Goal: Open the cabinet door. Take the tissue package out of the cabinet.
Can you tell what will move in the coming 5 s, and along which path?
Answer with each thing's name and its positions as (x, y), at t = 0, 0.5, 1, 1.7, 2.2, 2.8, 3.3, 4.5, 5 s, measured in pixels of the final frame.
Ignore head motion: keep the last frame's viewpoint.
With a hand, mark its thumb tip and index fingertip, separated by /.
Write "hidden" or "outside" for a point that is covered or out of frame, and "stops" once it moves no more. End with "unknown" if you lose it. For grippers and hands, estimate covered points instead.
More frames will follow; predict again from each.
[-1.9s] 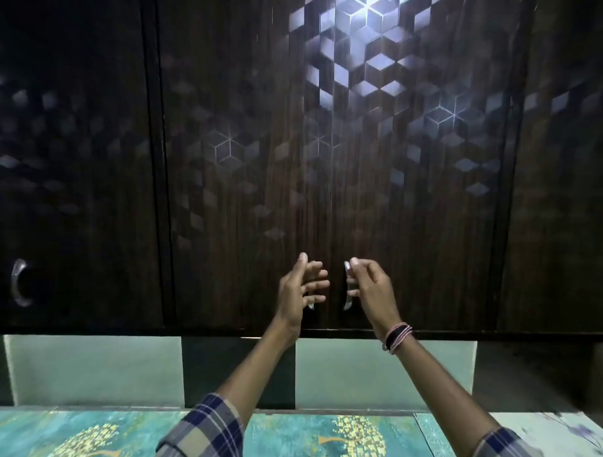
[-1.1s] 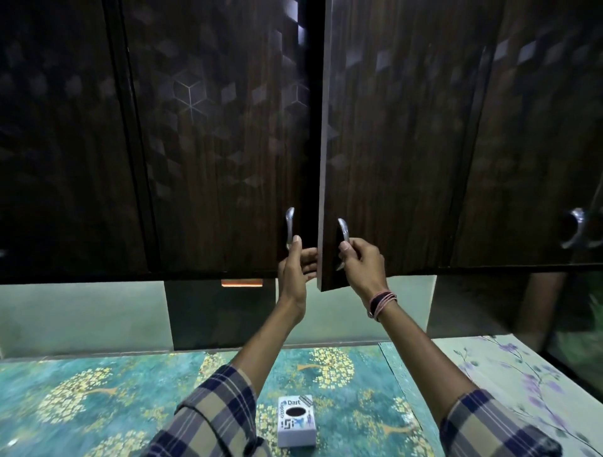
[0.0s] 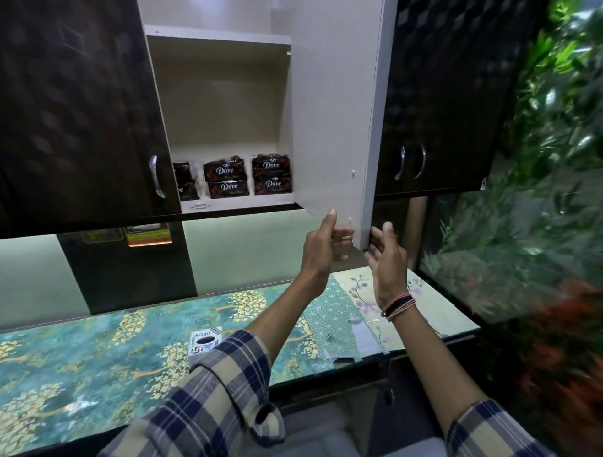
dark wooden cabinet door: (80, 113) (80, 113) (80, 113) (81, 108) (33, 136) outside outside stops
Dove plastic tissue package: (183, 172) (183, 172) (183, 172) (183, 172) (183, 172) (183, 172) (183, 172) (183, 172) (171, 167)
left hand: (331, 212)/(353, 236) (230, 249)/(255, 263) (99, 195)/(133, 203) (134, 178)/(150, 180) (34, 255)/(76, 246) outside outside (84, 141)/(116, 146) (88, 149)/(118, 155)
right hand: (384, 226)/(366, 228) (299, 274)/(284, 280) (183, 200)/(174, 204) (176, 198)/(170, 189) (102, 229)/(94, 229) outside outside (174, 149)/(182, 151) unknown

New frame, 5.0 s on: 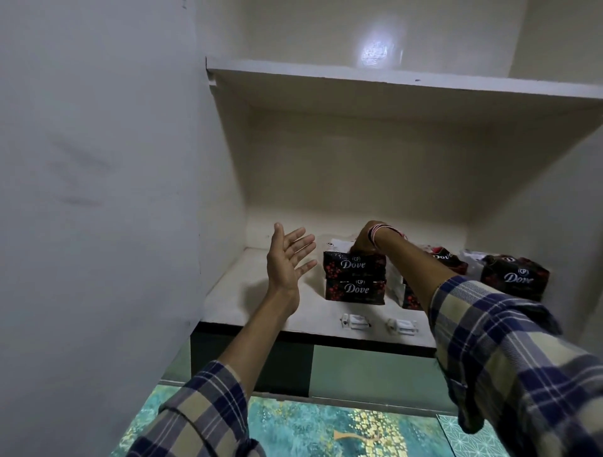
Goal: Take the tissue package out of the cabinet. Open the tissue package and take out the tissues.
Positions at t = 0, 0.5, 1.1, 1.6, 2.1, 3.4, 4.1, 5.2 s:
Dove plastic tissue package: (361, 261) (349, 247) (426, 364) outside outside outside outside outside
stack of white tissues: hidden (343, 237) (420, 344) outside outside outside outside (290, 446)
left hand: (281, 226)/(307, 233) (280, 232)/(306, 240) (296, 362)/(316, 353) outside outside outside outside outside

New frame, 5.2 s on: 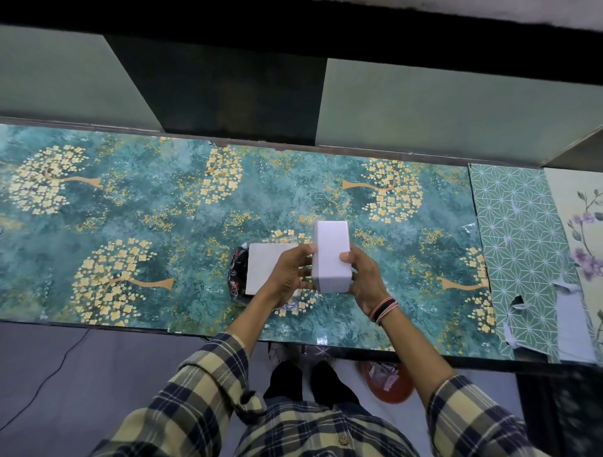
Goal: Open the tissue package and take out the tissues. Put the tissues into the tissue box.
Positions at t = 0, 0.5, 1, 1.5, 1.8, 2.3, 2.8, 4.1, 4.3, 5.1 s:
Dove plastic tissue package: (239, 273) (239, 273) (239, 273) (239, 273) (239, 253) (238, 255) (236, 262) (446, 192) stops
stack of white tissues: (267, 267) (267, 267) (267, 267) (267, 267) (267, 267) (261, 254) (262, 259) (274, 247) (304, 251) (365, 276)
white printed tissue box: (334, 256) (341, 266) (344, 271) (334, 269) stops
square white tissue box base lid: (316, 256) (306, 253) (305, 245) (336, 216) (335, 221) stops
left hand: (314, 246)/(321, 250) (301, 244)/(309, 249) (288, 234)/(309, 241) (267, 245)/(273, 245) (258, 263)/(255, 257) (267, 269)/(256, 273) (281, 258)/(263, 266) (277, 240)/(281, 245) (298, 238)/(301, 244) (330, 270)/(332, 269)
right hand: (344, 254)/(334, 243) (366, 278)/(355, 278) (361, 256)/(354, 259) (349, 221)/(359, 230) (351, 227)/(357, 231) (292, 271)/(291, 265) (296, 273)/(290, 266) (329, 217)/(321, 238) (342, 219)/(308, 237) (361, 266)/(362, 269)

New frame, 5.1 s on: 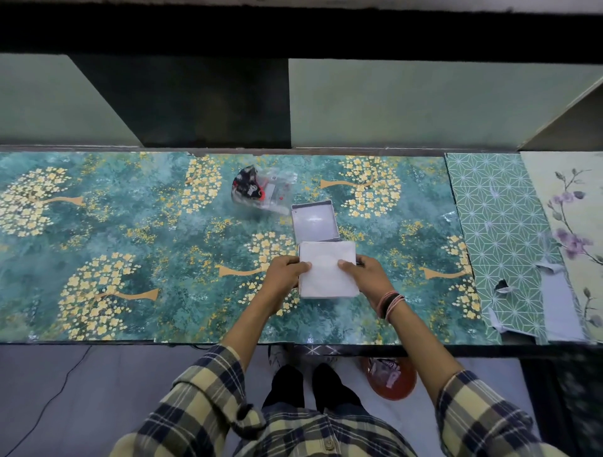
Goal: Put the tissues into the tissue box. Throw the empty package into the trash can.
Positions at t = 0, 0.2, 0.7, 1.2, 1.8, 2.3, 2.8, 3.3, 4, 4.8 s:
white printed tissue box: (329, 296) (329, 296) (329, 296) (329, 296) (329, 296) (329, 296) (329, 296) (329, 296) (325, 268) (335, 246)
square white tissue box base lid: (315, 221) (315, 221) (315, 221) (315, 221) (315, 221) (315, 222) (327, 203) (327, 249) (323, 268) (331, 264)
left hand: (308, 268)/(310, 267) (307, 264)/(308, 265) (306, 264)/(306, 267) (316, 285)/(316, 265) (315, 286)/(314, 263) (312, 285)/(313, 266) (309, 211)/(316, 223) (306, 249)/(313, 252) (304, 264)/(304, 268) (297, 267)/(306, 247)
right hand: (339, 262)/(341, 264) (337, 263)/(341, 267) (341, 268)/(349, 263) (330, 284)/(330, 263) (330, 283)/(329, 267) (332, 233)/(342, 240) (335, 221)/(340, 220) (350, 250)/(347, 256) (340, 273)/(346, 283) (363, 223)/(351, 243)

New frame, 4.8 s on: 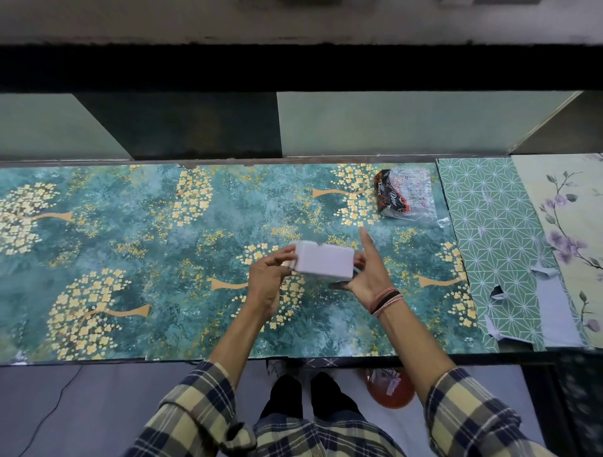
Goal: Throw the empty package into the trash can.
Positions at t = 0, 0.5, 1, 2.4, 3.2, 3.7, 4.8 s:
Dove plastic tissue package: (405, 194) (405, 194) (405, 194) (402, 197) (354, 403) outside (380, 379)
stack of white tissues: hidden (320, 294) (314, 262) (306, 259) (306, 259) (306, 259) hidden
white printed tissue box: (324, 261) (323, 297) (313, 264) (306, 261) (306, 261) (306, 261) hidden
left hand: (289, 280)/(298, 260) (308, 269)/(311, 269) (292, 267)/(299, 269) (284, 255)/(291, 257) (337, 356)/(349, 353) (367, 410)/(370, 408) (364, 369)/(367, 367)
right hand: (354, 234)/(343, 254) (324, 264)/(320, 258) (331, 272)/(329, 259) (377, 224)/(375, 215) (364, 343)/(355, 334) (383, 422)/(391, 403) (379, 377)/(382, 369)

